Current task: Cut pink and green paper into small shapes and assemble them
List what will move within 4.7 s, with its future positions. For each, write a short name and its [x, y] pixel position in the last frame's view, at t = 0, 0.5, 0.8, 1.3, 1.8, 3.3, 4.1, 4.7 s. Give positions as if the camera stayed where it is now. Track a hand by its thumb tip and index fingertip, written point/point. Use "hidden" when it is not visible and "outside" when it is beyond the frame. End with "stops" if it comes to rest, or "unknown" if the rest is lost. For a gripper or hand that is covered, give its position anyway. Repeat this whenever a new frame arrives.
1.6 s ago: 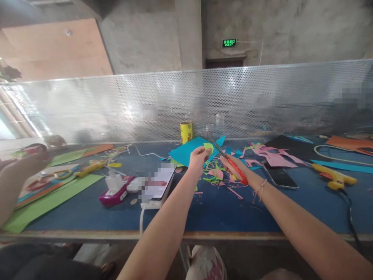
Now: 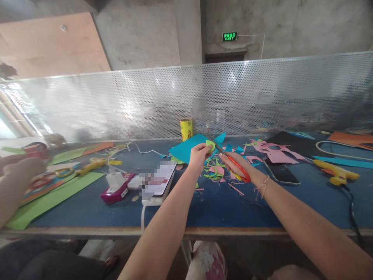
red-handled scissors: [231, 159] [232, 157] [232, 157] [234, 158] [236, 155] [237, 148] [236, 148] [232, 160]
small round green paper piece: [210, 145] [212, 148] [212, 149] [213, 150] [212, 148] [221, 152] [227, 160] [212, 148]
left hand: [214, 145]/[211, 148] [213, 146]/[212, 150] [214, 147]/[213, 152] [215, 148]/[213, 152] [213, 147]/[213, 149] [223, 152]/[222, 151] [229, 160]/[225, 161] [213, 146]/[210, 151]

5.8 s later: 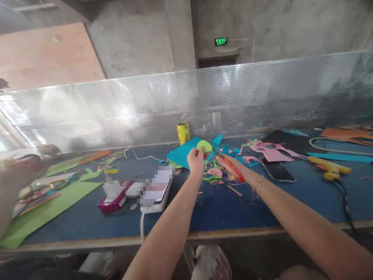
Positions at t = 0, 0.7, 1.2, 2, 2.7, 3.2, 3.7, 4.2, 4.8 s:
left hand: [204, 147]/[203, 151] [209, 148]/[207, 149] [209, 148]/[208, 149] [209, 148]/[208, 148] [210, 149]/[208, 151] stops

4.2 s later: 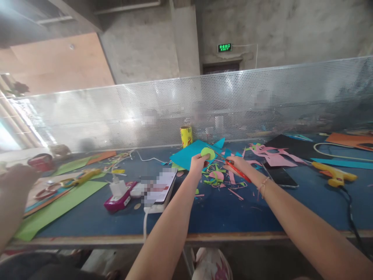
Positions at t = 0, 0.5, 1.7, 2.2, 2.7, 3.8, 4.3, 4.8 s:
small round green paper piece: [208, 154] [210, 153] [209, 154] [209, 154] [204, 152] [210, 154] [212, 158] [221, 165]
left hand: [211, 154]/[209, 156] [213, 155]/[210, 159] [213, 155]/[211, 160] [212, 154]/[210, 160] [207, 152]/[206, 157] [213, 156]/[209, 161] [216, 160]/[214, 159] [222, 167]/[222, 167]
right hand: [224, 166]/[228, 168] [222, 165]/[228, 167] [220, 163]/[228, 169] [221, 162]/[227, 169] [220, 164]/[229, 170] [221, 164]/[229, 169] [223, 158]/[227, 161] [223, 160]/[225, 159]

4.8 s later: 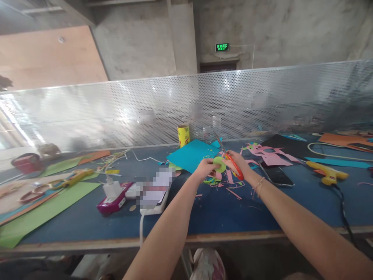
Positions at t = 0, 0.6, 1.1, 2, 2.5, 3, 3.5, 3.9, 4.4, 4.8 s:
red-handled scissors: [229, 158] [229, 160] [225, 164] [224, 164] [224, 164] [227, 161] stops
small round green paper piece: [219, 164] [207, 154] stops
left hand: [220, 167]/[220, 167] [211, 151]/[207, 154] [207, 149]/[203, 156] [210, 150]/[205, 157] [210, 150]/[205, 156] [210, 150]/[207, 152] [211, 150]/[209, 151] stops
right hand: [221, 160]/[223, 158] [220, 157]/[223, 162] [214, 162]/[218, 167] [215, 159]/[217, 165] [214, 161]/[220, 169] [218, 157]/[223, 164] [216, 160]/[223, 168] stops

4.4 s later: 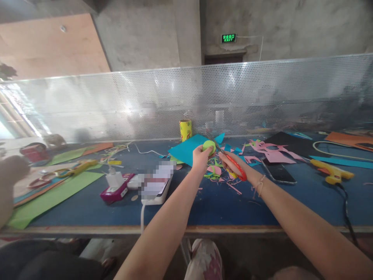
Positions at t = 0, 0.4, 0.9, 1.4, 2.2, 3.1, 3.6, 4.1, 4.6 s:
left hand: [215, 146]/[212, 147] [215, 147]/[212, 147] [212, 145]/[209, 146] [212, 146]/[209, 146] [212, 150]/[205, 145] [211, 144]/[204, 147] [213, 144]/[211, 146] stops

